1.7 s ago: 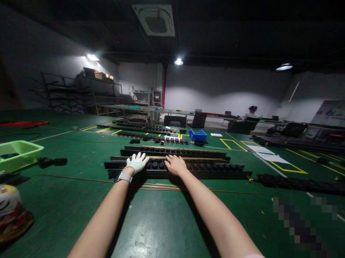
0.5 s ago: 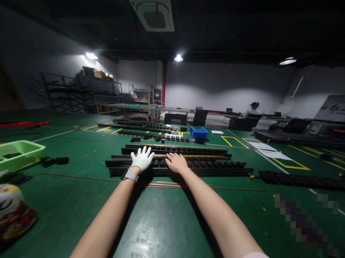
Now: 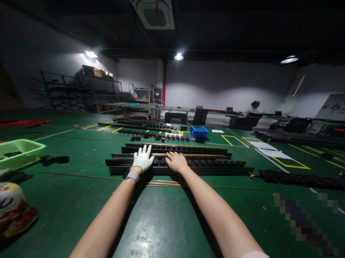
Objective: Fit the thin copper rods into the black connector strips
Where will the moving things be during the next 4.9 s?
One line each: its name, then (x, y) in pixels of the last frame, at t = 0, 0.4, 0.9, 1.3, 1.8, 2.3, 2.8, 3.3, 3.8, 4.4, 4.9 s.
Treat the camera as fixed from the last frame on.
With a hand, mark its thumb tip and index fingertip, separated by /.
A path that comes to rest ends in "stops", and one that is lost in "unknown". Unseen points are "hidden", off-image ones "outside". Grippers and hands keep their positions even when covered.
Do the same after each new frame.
right hand: (166, 158)/(166, 153) (166, 159)/(166, 153) (166, 158)/(166, 153) (166, 158)/(166, 153) (150, 156)/(156, 152) (153, 156)/(158, 153) (168, 147)/(170, 143) (186, 180)/(181, 176) (185, 145)/(186, 146) (170, 157)/(172, 148) (163, 157)/(168, 152)

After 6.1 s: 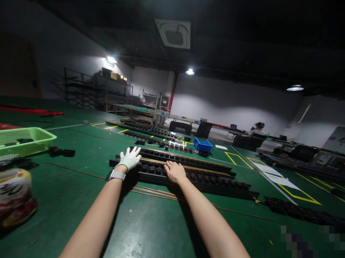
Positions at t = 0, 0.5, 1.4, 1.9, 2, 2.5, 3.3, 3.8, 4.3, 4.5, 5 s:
left hand: (139, 155)/(140, 148) (150, 162)/(151, 159) (156, 164)/(156, 161) (157, 165)/(155, 157) (157, 165)/(155, 156) unknown
right hand: (165, 165)/(166, 161) (165, 166)/(166, 162) (165, 165)/(166, 161) (165, 166)/(166, 161) (165, 165)/(166, 161) (165, 166)/(166, 161) (152, 160)/(153, 158) (162, 164)/(161, 161) (173, 150)/(170, 153) (178, 147)/(176, 154) (164, 165)/(167, 161)

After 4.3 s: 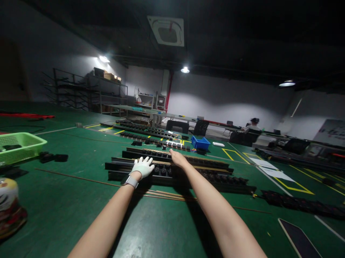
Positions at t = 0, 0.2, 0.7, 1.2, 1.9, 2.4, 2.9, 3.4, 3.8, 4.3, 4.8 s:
right hand: (170, 150)/(168, 152) (175, 147)/(174, 153) (161, 165)/(164, 161) (169, 158)/(168, 157) (182, 153)/(176, 152) (190, 156)/(185, 158) (175, 165)/(176, 164) (179, 164)/(175, 159) (193, 141)/(195, 148) (188, 158)/(188, 158) (184, 167)/(186, 164)

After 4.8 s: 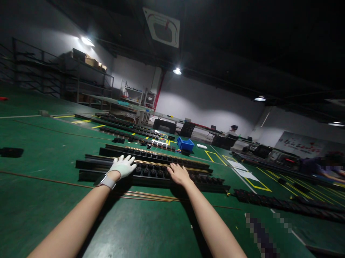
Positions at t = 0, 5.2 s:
right hand: (168, 168)/(170, 164) (186, 166)/(186, 162)

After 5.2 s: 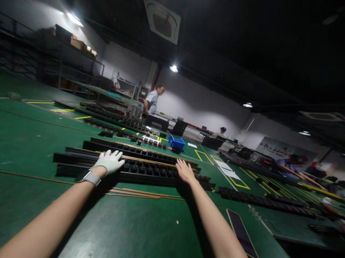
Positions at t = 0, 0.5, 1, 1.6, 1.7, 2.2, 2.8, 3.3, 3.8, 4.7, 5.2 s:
left hand: (125, 161)/(124, 158) (123, 161)/(122, 153) (112, 160)/(118, 156) (119, 159)/(120, 154) (117, 160)/(119, 156) (127, 161)/(127, 155) (124, 161)/(125, 155) (119, 162)/(124, 157) (121, 161)/(124, 156) stops
right hand: (176, 165)/(177, 160) (144, 163)/(145, 156) (136, 165)/(139, 159) (136, 165)/(139, 159) (136, 165)/(139, 159) (136, 165)/(139, 159) (127, 160)/(132, 155) (132, 147)/(131, 146) (127, 159)/(130, 157) (161, 142)/(155, 148) (146, 159)/(146, 159)

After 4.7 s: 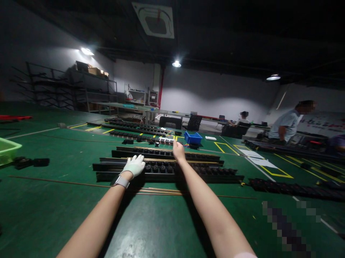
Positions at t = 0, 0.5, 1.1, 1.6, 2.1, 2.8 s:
right hand: (174, 140)/(170, 146) (163, 158)/(164, 158) (173, 149)/(174, 157) (165, 162)/(168, 159) (180, 161)/(179, 157) (187, 159)/(186, 156)

